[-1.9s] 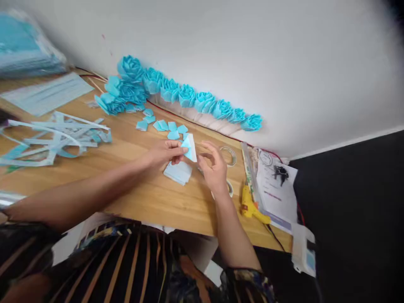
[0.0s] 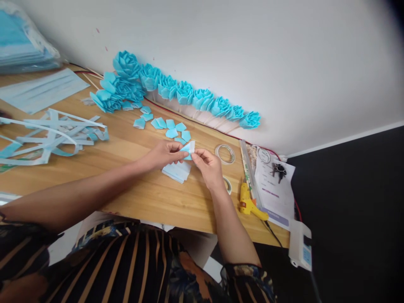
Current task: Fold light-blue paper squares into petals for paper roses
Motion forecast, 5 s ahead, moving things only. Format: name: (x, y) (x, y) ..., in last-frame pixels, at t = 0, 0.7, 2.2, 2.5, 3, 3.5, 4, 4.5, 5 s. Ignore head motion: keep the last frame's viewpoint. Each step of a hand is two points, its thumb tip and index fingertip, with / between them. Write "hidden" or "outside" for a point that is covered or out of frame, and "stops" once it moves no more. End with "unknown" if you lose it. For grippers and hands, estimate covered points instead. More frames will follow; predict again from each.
right hand: (191, 155)/(190, 155) (197, 151)/(198, 156) (198, 155)/(188, 153) (199, 155)/(187, 153) (202, 152)/(197, 139) (196, 153)/(196, 152) (198, 152)/(197, 148) (193, 155)/(194, 146) (193, 155)/(193, 147)

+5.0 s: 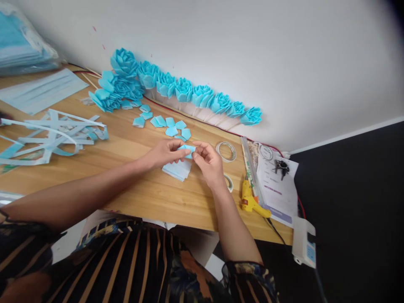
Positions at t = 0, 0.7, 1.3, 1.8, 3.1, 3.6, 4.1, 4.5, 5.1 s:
light-blue paper square for a petal: (188, 151) (188, 151) (186, 150) (185, 148) (188, 158) (187, 158) (187, 158) (187, 156) (189, 160)
left hand: (191, 153)/(184, 156) (190, 155)/(183, 156) (187, 152)/(180, 155) (186, 150)/(181, 154) (189, 159)/(183, 163) (189, 161)/(183, 163) (190, 160)/(184, 162) (191, 160)/(185, 162) (189, 163)/(184, 165)
right hand: (193, 153)/(193, 144) (193, 153)/(193, 144) (214, 143)/(214, 136) (211, 172)/(208, 168) (201, 159)/(195, 158) (198, 161)/(191, 157) (197, 160)/(189, 157) (195, 161)/(189, 158) (199, 159)/(194, 147)

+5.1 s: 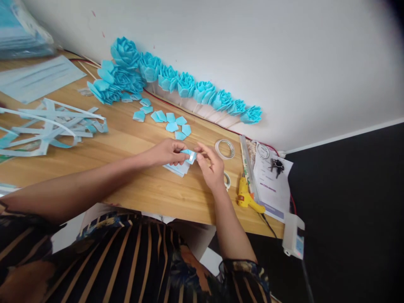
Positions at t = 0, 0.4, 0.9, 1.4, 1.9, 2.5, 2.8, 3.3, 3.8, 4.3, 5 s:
light-blue paper square for a petal: (189, 156) (191, 157) (192, 150) (191, 152) (190, 147) (190, 147) (190, 148) (190, 147) (190, 148) (190, 148) (191, 152)
right hand: (199, 155)/(196, 143) (196, 157)/(195, 142) (196, 155)/(196, 141) (198, 154)/(198, 141) (212, 162)/(208, 157) (202, 162)/(199, 161) (204, 161)/(199, 160) (203, 164)/(199, 160) (202, 162)/(198, 162) (203, 160)/(201, 162) (201, 153)/(197, 150)

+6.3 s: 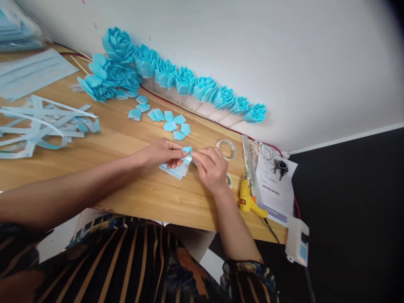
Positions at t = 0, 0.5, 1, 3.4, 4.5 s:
light-blue paper square for a petal: (187, 154) (190, 152) (192, 153) (197, 148) (195, 142)
left hand: (190, 156)/(181, 164) (193, 157)/(182, 161) (191, 159)/(185, 160) (185, 186)/(177, 186) (191, 144)/(184, 143)
right hand: (197, 157)/(189, 154) (203, 152)/(199, 139) (192, 157)/(193, 142) (204, 150)/(204, 134) (202, 151)/(203, 134)

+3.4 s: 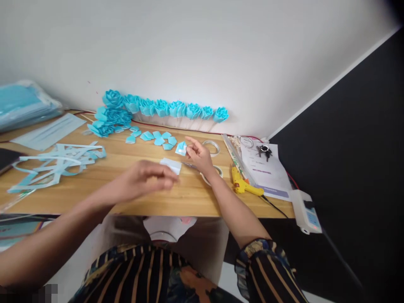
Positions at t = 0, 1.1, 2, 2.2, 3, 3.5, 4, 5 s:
light-blue paper square for a petal: (182, 148) (178, 143) (169, 149) (170, 151) (163, 148) (161, 146) (161, 147) (139, 141)
left hand: (173, 167)/(170, 174) (175, 145)/(171, 147) (165, 151)/(164, 154) (167, 154)/(166, 159) (163, 153)/(159, 158) (162, 151)/(158, 155) (162, 151)/(159, 156) (146, 136)/(148, 130)
right hand: (187, 147)/(185, 137) (186, 149)/(184, 138) (185, 148)/(182, 136) (171, 155)/(171, 139) (163, 146)/(165, 135) (165, 148)/(166, 136) (171, 142)/(172, 136) (173, 152)/(169, 150)

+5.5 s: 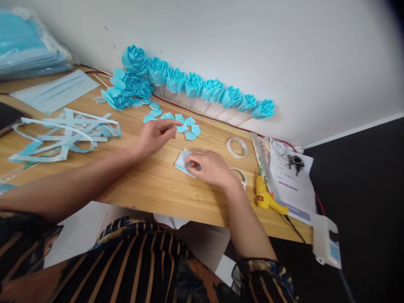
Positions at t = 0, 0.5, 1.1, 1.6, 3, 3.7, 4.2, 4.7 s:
light-blue paper square: (184, 162) (186, 160) (196, 143) (210, 136) (188, 141) (181, 140) (182, 132) (183, 140)
left hand: (176, 130)/(182, 127) (181, 138)/(187, 137) (186, 144)/(183, 152) (188, 166)/(189, 167) (189, 148)/(193, 147) (188, 168)/(194, 170) (192, 161)/(195, 165) (185, 140)/(190, 135)
right hand: (191, 167)/(188, 168) (193, 164)/(190, 167) (205, 145)/(202, 147) (216, 136)/(213, 136) (202, 143)/(199, 135) (192, 140)/(195, 140) (193, 133)/(195, 136) (200, 147)/(196, 138)

